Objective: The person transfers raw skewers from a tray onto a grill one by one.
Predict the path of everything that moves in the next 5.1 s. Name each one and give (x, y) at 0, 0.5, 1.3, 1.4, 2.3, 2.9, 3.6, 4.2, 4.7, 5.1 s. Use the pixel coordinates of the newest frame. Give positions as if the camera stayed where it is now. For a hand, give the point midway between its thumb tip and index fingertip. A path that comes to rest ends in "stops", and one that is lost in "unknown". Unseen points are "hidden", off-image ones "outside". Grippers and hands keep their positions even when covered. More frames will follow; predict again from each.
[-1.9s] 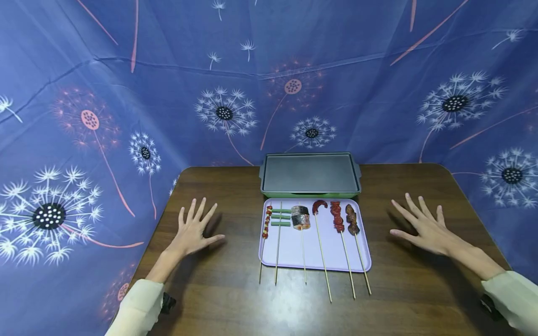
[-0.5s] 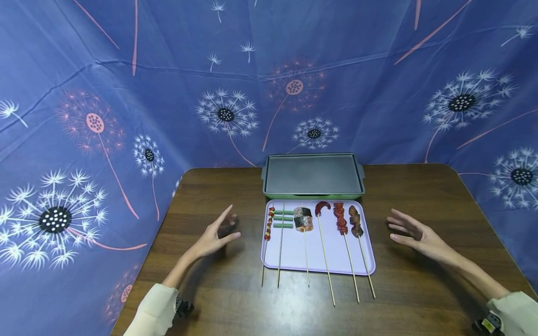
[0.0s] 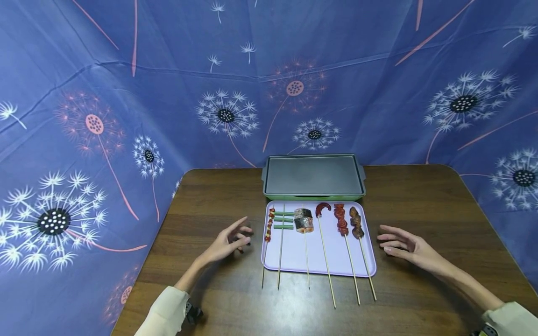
brown meat skewer: (356, 225) (356, 225) (356, 225) (356, 225) (357, 223) (359, 222) (376, 210) (381, 183) (370, 169) (352, 168)
left hand: (251, 230) (260, 240) (266, 244) stops
right hand: (393, 240) (390, 254) (380, 276) (379, 277) (375, 277) (379, 277) (394, 263) (396, 233) (385, 220) (370, 213)

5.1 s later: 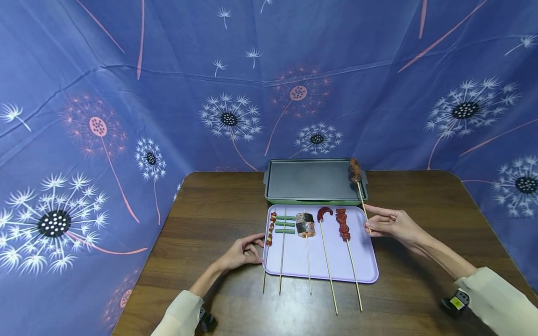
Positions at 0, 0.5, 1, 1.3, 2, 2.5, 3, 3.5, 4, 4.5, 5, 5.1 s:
right hand: (373, 218) (366, 212) (364, 213) (366, 213) (378, 245) (373, 283) (367, 290) (362, 289) (368, 290) stops

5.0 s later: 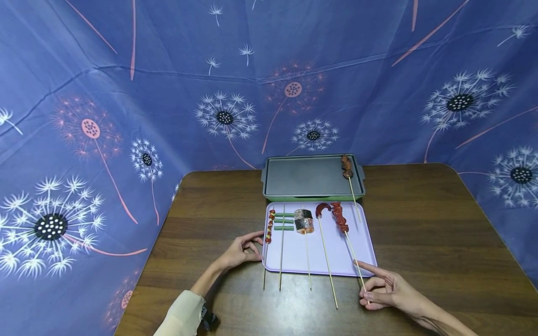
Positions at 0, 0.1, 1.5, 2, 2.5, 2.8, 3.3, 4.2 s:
red meat skewer: (340, 219) (338, 219) (337, 180) (335, 170) stops
right hand: (369, 283) (367, 284) (355, 234) (352, 214) (349, 211) (349, 212) (349, 214) (355, 231)

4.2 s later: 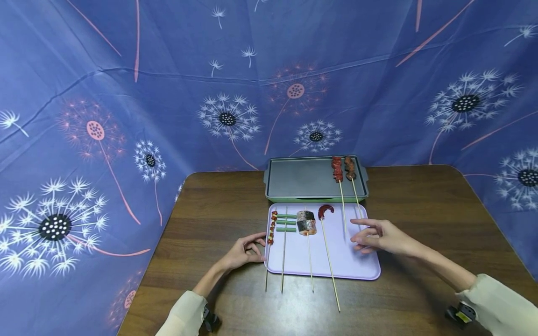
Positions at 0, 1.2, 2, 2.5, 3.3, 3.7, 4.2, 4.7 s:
curved octopus tentacle skewer: (323, 211) (323, 211) (324, 211) (321, 212) (307, 206) (311, 194) (319, 174) (317, 164)
right hand: (359, 233) (346, 286) (341, 287) (343, 290) (340, 294) (339, 278) (336, 246) (331, 228)

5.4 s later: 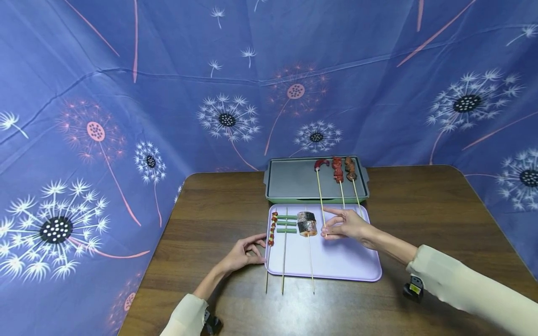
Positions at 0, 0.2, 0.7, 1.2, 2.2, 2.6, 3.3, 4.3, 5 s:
left hand: (270, 250) (270, 251) (271, 250) (270, 250) (271, 250) (271, 250) (271, 261) (277, 274) (276, 275)
right hand: (330, 220) (329, 219) (329, 220) (333, 224) (389, 238) (386, 241) (385, 246) stops

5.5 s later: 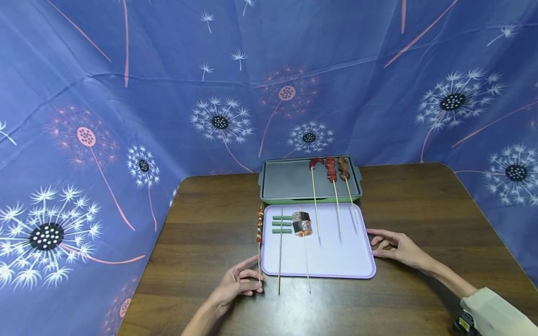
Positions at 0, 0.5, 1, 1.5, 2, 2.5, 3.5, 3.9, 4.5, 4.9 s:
thin red and yellow skewer: (260, 227) (247, 216) (248, 200) (258, 188) (265, 181) (267, 182) (266, 177) stops
left hand: (265, 275) (254, 261) (255, 243) (264, 227) (271, 217) (273, 215) (270, 211) (265, 216) (267, 251) (276, 270)

